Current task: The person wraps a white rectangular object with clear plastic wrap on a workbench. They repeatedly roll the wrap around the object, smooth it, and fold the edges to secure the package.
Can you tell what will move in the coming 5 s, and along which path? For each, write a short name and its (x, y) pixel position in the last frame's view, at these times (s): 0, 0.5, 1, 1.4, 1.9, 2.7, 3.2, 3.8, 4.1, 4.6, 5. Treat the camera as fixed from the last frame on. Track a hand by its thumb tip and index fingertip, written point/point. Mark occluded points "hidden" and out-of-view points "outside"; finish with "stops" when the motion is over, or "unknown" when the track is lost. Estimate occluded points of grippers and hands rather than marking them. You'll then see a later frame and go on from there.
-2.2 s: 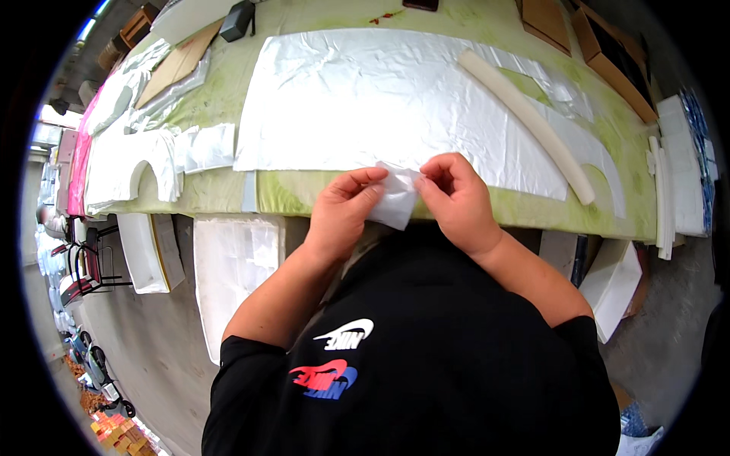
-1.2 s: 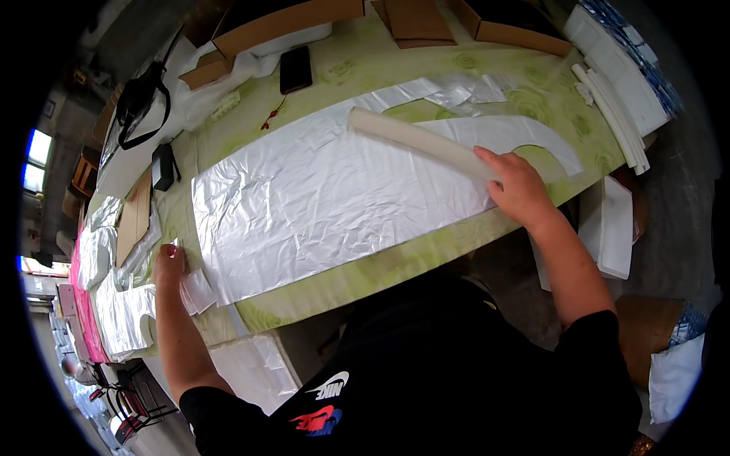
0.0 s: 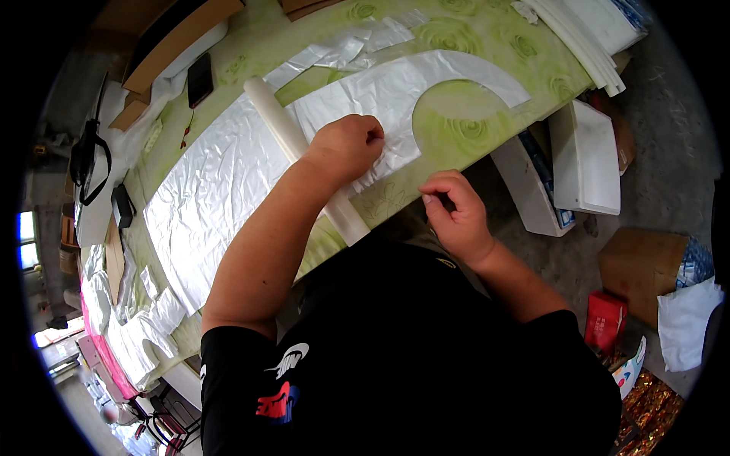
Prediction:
long cream tube: (306, 160) (306, 160) (306, 160) (306, 160) (305, 159) (315, 170) (314, 171) (304, 182) (287, 195) (291, 194) (265, 204)
thin white plastic apron sheet: (274, 182) (333, 108) (258, 163) (233, 194) (218, 209) (225, 206) (223, 205) (218, 210) (210, 217) (208, 220) (187, 220)
left hand: (377, 142)/(374, 139) (343, 107)/(340, 101) (205, 187)/(202, 181) (224, 210)/(198, 189) (267, 196)/(246, 165) (279, 192)/(265, 166) (280, 188)/(261, 158) (281, 196)/(276, 177) (265, 219)/(254, 195) (254, 240)/(248, 225) (217, 237)/(227, 221)
right hand: (425, 199)/(423, 188) (365, 118)/(343, 79) (468, 82)/(484, 57) (421, 145)/(420, 125) (347, 266)/(330, 245) (352, 280)/(340, 271) (350, 274)/(339, 261) (303, 228)/(292, 208) (270, 165)/(263, 138) (242, 246)/(223, 227) (225, 272)/(220, 265)

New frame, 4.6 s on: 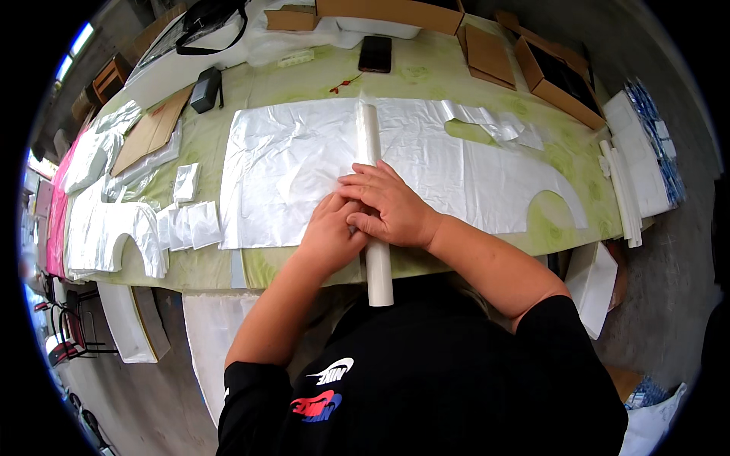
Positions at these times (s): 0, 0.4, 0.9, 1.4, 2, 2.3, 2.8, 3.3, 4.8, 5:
long cream tube: (374, 203) (341, 200) (247, 200) (268, 199) (239, 199) (239, 199) (254, 205) (335, 187) (453, 225) (476, 261)
thin white plastic apron sheet: (325, 171) (307, 154) (243, 166) (262, 167) (237, 167) (238, 162) (260, 163) (328, 146) (432, 193) (423, 197)
left hand: (360, 220)/(362, 203) (357, 193)/(367, 185) (270, 207)/(269, 179) (296, 222)/(278, 182) (246, 201)/(222, 172) (262, 200)/(235, 163) (260, 204)/(252, 171) (342, 161)/(302, 126) (395, 139)/(381, 137) (392, 139)/(377, 135)
right hand: (353, 218)/(341, 188) (312, 230)/(309, 220) (375, 286)/(373, 281) (381, 280)/(378, 276) (381, 280)/(380, 276) (382, 279)/(381, 276) (379, 280)/(378, 276) (384, 274)/(379, 211) (493, 307)/(490, 256) (514, 349)/(511, 307)

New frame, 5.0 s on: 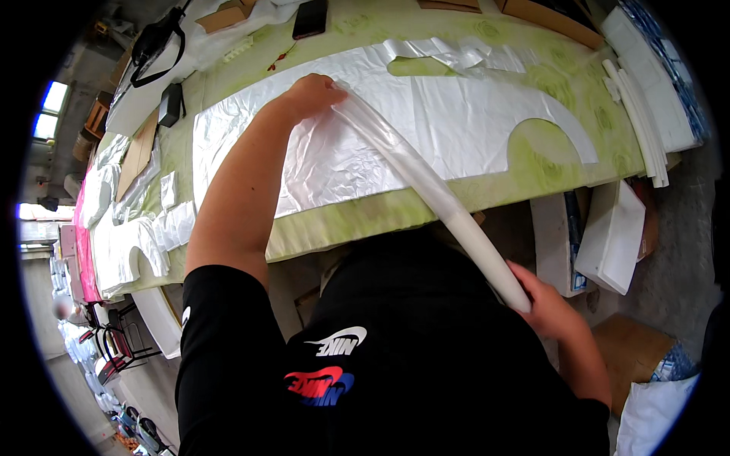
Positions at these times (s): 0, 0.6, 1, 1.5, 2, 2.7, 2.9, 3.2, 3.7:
long cream tube: (452, 212) (527, 253) (418, 158) (424, 139) (474, 81) stops
thin white plastic apron sheet: (395, 148) (411, 163) (411, 175) (417, 183) (396, 167) (403, 173) (405, 166) (408, 169) (392, 142)
left hand: (343, 97)/(333, 96) (405, 171)/(399, 116) (416, 226)/(443, 204) (418, 235)/(450, 225) (397, 231)/(423, 191) (401, 228)/(412, 178) (400, 217)/(403, 179) (392, 191)/(390, 172) (390, 187)/(367, 132)
right hand: (511, 313)/(507, 263) (546, 322)/(547, 292) (488, 193)/(489, 160) (490, 169)/(492, 136) (457, 207)/(443, 166) (428, 217)/(427, 211) (421, 213)/(423, 196) (420, 194)/(416, 179) (403, 150)/(415, 152)

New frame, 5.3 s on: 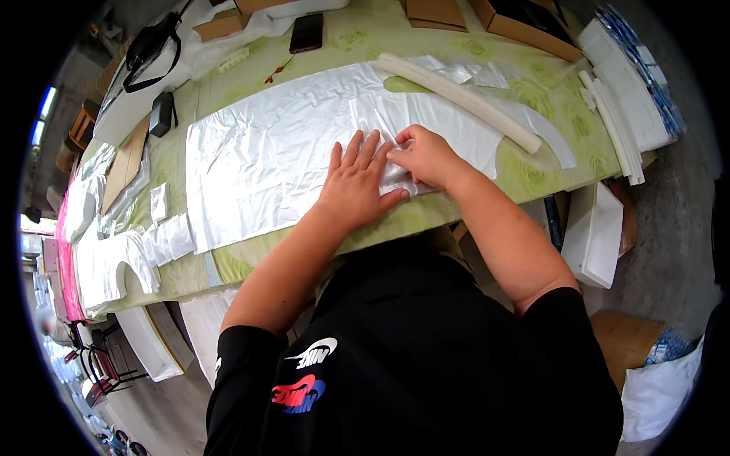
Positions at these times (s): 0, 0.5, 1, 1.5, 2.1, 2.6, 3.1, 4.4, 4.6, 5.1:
thin white plastic apron sheet: (386, 154) (407, 207) (415, 215) (415, 172) (418, 170) (403, 190) (390, 249) (162, 191) (160, 199) (160, 199)
left hand: (403, 193)/(392, 142) (392, 249)/(411, 194) (388, 215)/(400, 198) (394, 183)/(387, 183) (413, 194)/(415, 158) (373, 259)/(381, 250) (384, 240)/(389, 231) (164, 192)/(159, 186) (158, 181)/(148, 172) (357, 148)/(352, 110)
right hand: (390, 156)/(398, 148) (432, 236)/(428, 219) (434, 226)/(427, 208) (425, 184)/(437, 192) (424, 179)/(428, 161) (418, 198)/(420, 174) (405, 225)/(402, 208) (387, 219)/(382, 209) (471, 143)/(469, 118) (476, 171)/(470, 128)

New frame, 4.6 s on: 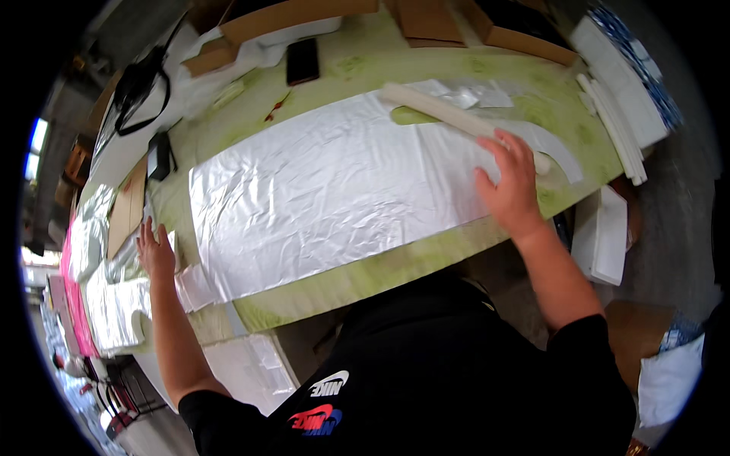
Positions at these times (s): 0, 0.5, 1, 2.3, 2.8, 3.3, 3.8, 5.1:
long cream tube: (468, 121) (462, 128) (405, 192) (400, 194) (400, 194) (400, 194) (388, 195) (360, 204)
thin white plastic apron sheet: (348, 188) (348, 188) (348, 188) (402, 185) (367, 167) (336, 198) (327, 192) (317, 199)
left hand: (163, 228)/(151, 219) (369, 190)/(360, 151) (410, 198)/(417, 168) (468, 181)/(463, 176) (339, 140)/(337, 132) (326, 193)/(324, 166) (374, 220)/(364, 171) (383, 233)/(357, 183)
right hand: (482, 172)/(479, 148) (488, 198)/(480, 156) (440, 252)/(440, 211) (492, 181)/(493, 156) (463, 187)/(471, 152) (480, 187)/(480, 172) (417, 262)/(405, 238) (539, 136)/(554, 114)

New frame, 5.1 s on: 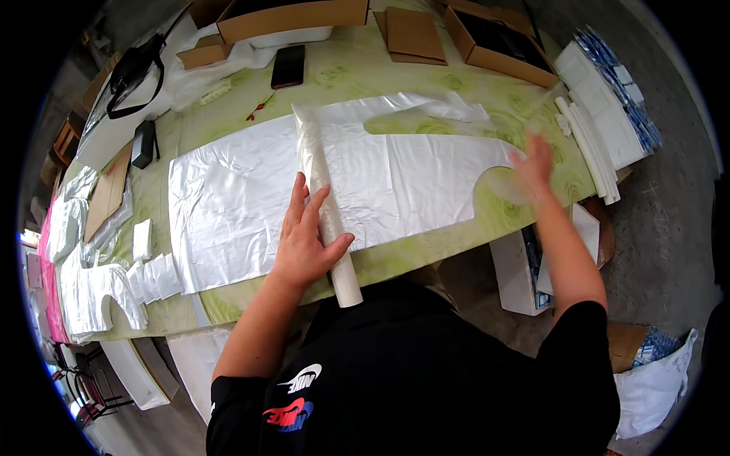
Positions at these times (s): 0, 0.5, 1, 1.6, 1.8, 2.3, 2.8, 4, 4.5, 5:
long cream tube: (325, 207) (353, 201) (365, 198) (355, 196) (349, 200) (290, 216) (291, 215) (260, 224) (194, 238) (173, 240)
thin white plastic apron sheet: (285, 199) (284, 195) (292, 193) (285, 199) (285, 197) (253, 200) (255, 198) (232, 209) (189, 213) (166, 212)
left hand: (346, 237)/(324, 187) (334, 226)/(324, 186) (350, 214)/(341, 169) (344, 206)/(351, 164) (356, 208)/(362, 192) (311, 239)/(308, 200) (304, 242)/(305, 204) (268, 239)/(263, 226) (215, 254)/(195, 226) (179, 239)/(150, 216)
right hand: (508, 152)/(525, 132) (374, 268)/(367, 231) (384, 255)/(378, 227) (358, 261)/(351, 237) (355, 257)/(350, 239) (310, 184)/(302, 152) (486, 115)/(507, 103) (321, 283)/(310, 280) (335, 289)/(327, 287) (334, 286)/(327, 283)

